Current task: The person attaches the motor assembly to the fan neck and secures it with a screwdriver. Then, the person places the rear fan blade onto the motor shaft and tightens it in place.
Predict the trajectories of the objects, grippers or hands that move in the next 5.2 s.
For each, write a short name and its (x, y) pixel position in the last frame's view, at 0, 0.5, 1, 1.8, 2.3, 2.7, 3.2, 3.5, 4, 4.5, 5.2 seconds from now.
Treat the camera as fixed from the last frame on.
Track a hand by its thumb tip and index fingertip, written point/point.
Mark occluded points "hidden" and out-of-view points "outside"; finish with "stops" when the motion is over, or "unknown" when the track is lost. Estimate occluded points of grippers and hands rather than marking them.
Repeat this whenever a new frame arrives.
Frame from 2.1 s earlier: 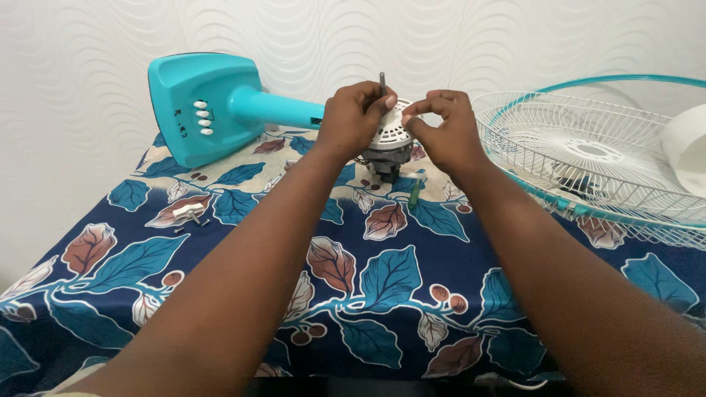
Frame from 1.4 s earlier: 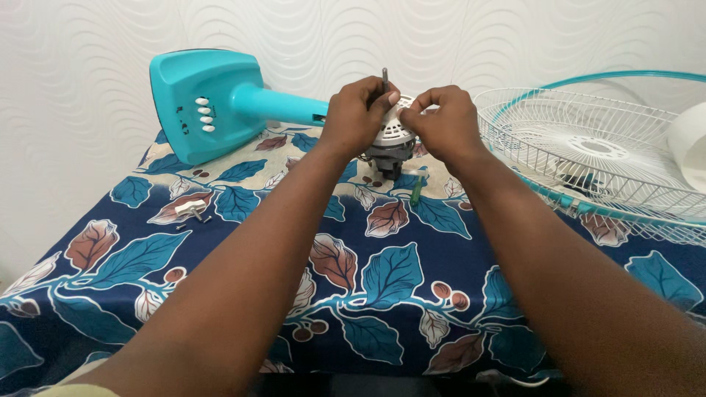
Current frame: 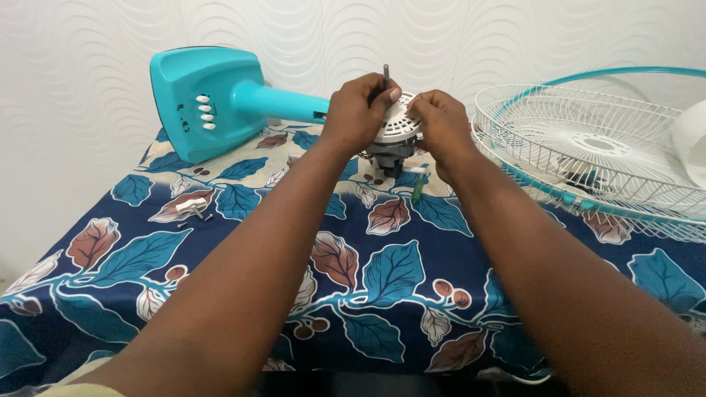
left hand: (399, 91)/(394, 93) (401, 92)/(393, 95) (403, 108)/(399, 99) (403, 116)/(398, 86) (403, 89)/(382, 31) (400, 116)/(398, 108) (405, 113)/(397, 106) (402, 112)/(395, 103) (397, 112)/(395, 103) stops
right hand: (414, 107)/(410, 109) (424, 119)/(415, 105) (400, 147)/(418, 101) (399, 147)/(421, 107) (400, 147)/(422, 108) (400, 148)/(421, 108) (398, 149)/(427, 102) (390, 144)/(422, 101) (386, 147)/(424, 102) (385, 149)/(424, 106) (384, 152)/(420, 99)

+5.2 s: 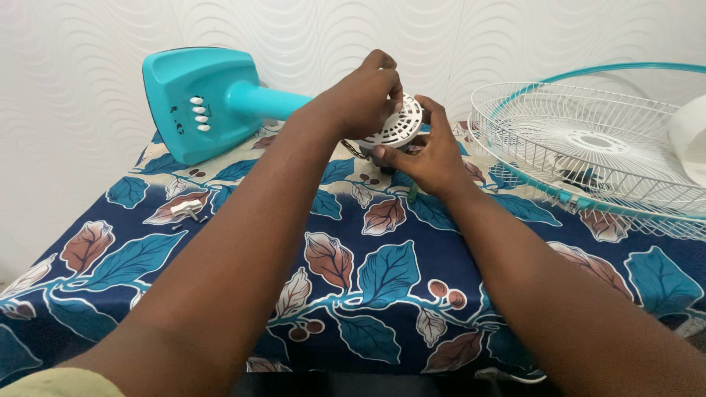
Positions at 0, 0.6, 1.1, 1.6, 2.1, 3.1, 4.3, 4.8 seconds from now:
left hand: (390, 110)/(393, 102) (392, 110)/(391, 104) (392, 109)/(392, 103) (397, 111)/(400, 104) (393, 114)/(399, 106) (394, 111)/(399, 98) (424, 206)/(401, 196) (390, 181)/(377, 181)

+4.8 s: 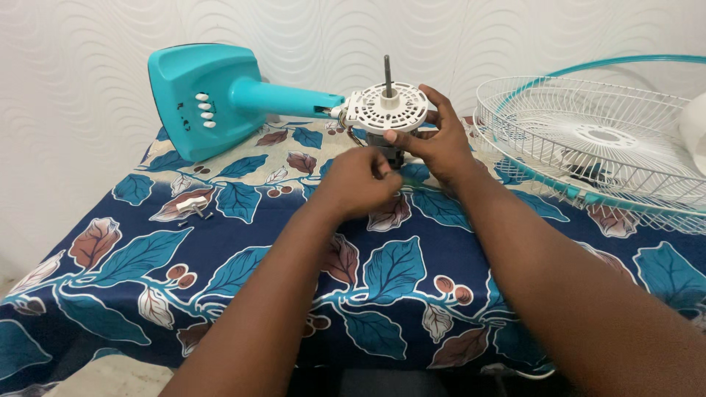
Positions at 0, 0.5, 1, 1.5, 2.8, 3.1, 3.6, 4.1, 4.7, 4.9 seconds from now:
green screwdriver: (410, 185) (394, 49) (403, 58) (403, 58) (399, 57) (402, 59) (403, 59) (401, 58) (404, 57) (407, 59)
left hand: (395, 177)/(381, 177) (396, 19)/(380, 5) (410, 29)/(396, 18) (409, 26)/(399, 17) (400, 30)/(403, 9) (414, 35)/(407, 14) (403, 38)/(405, 10) (401, 38)/(406, 9) (411, 42)/(409, 3) (422, 36)/(415, 10)

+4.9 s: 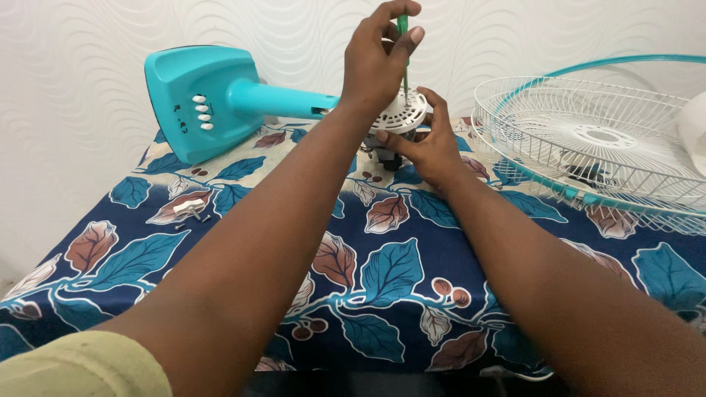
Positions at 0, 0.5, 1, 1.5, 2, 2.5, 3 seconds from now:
green screwdriver: (405, 58) (402, 58) (404, 58) (400, 57) (404, 56) (363, 51) (330, 176)
left hand: (419, 36)/(412, 10) (408, 37)/(406, 9) (409, 41)/(410, 5) (414, 43)/(402, 11) (415, 41)/(412, 3) (367, 32)/(349, 8) (336, 159)/(310, 154)

